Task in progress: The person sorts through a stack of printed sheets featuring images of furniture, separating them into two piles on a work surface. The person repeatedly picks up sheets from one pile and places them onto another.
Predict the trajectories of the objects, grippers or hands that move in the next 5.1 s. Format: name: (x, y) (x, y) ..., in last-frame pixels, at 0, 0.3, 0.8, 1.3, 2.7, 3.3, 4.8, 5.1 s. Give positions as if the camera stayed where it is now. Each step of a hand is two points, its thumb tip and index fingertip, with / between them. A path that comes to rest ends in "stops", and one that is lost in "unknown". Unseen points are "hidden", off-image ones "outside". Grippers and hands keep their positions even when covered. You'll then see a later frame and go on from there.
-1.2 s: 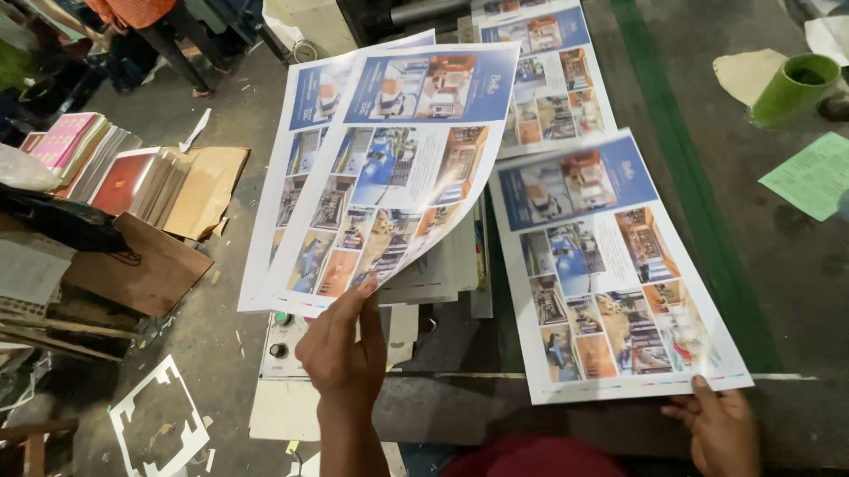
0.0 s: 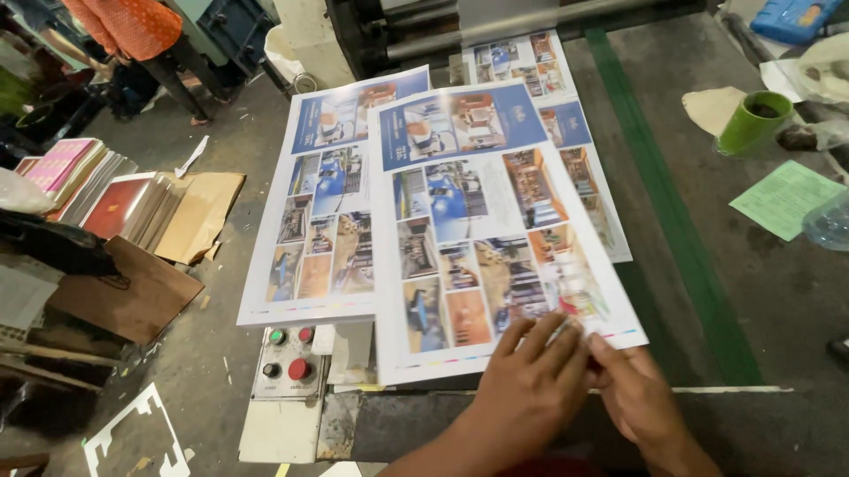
printed furniture sheet with blue header: (491, 225) (569, 241) (591, 291) (572, 267) (496, 56) stops
printed furniture sheet with blue header: (338, 192) (338, 192) (349, 183) (371, 191) (574, 287) (573, 308) (507, 141) (507, 141)
printed furniture sheet with blue header: hidden hidden hidden (277, 222) (301, 206) (353, 191) (569, 281) (581, 302)
printed furniture sheet with blue header: hidden hidden hidden hidden hidden (412, 289) (412, 289) (337, 180)
left hand: (581, 377)/(578, 345) (450, 309)/(435, 278) (393, 303)/(394, 270) (390, 286)/(387, 287) (384, 323)/(377, 282) (372, 294)/(370, 290) (409, 322)/(391, 266) (388, 303)/(387, 264)
right hand: (602, 343)/(584, 326) (688, 356)/(680, 334) (692, 410)/(685, 397) (641, 372)/(631, 363) (714, 376)/(705, 356) (684, 433)/(677, 413) (701, 391)/(691, 375) (707, 421)/(699, 410)

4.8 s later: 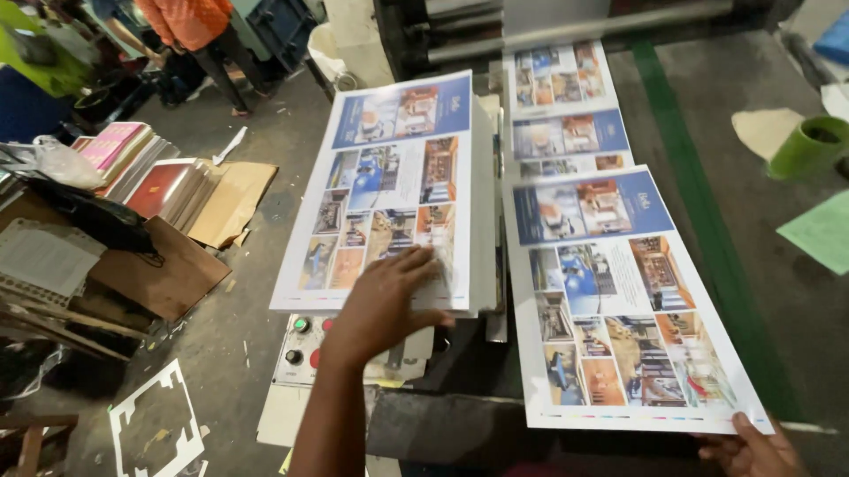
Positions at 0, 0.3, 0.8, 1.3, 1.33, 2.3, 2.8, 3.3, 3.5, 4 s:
printed furniture sheet with blue header: (617, 291) (634, 313) (623, 296) (630, 262) (624, 136) stops
printed furniture sheet with blue header: (389, 183) (396, 173) (422, 198) (421, 205) (420, 206) (560, 272) (628, 322) (609, 311) (604, 287) (613, 249)
printed furniture sheet with blue header: hidden hidden (321, 210) (321, 210) (321, 210) (321, 210) (404, 178) (406, 180) (404, 181) (476, 241)
left hand: (450, 317)/(435, 261) (431, 297)/(431, 259) (454, 307)/(448, 303) (457, 317)/(454, 309) (455, 318)/(452, 309) (455, 311)/(442, 274) (441, 317)/(433, 265) (405, 259)/(403, 255) (415, 261)/(411, 258) (561, 368)/(556, 352)
right hand: (736, 419)/(726, 401) (741, 451)/(733, 439) (714, 450)/(707, 434) (688, 386)/(684, 369) (689, 386)/(686, 367) (704, 401)/(687, 383) (736, 454)/(729, 437) (701, 445)/(697, 426) (688, 404)/(680, 389) (625, 391)/(613, 365)

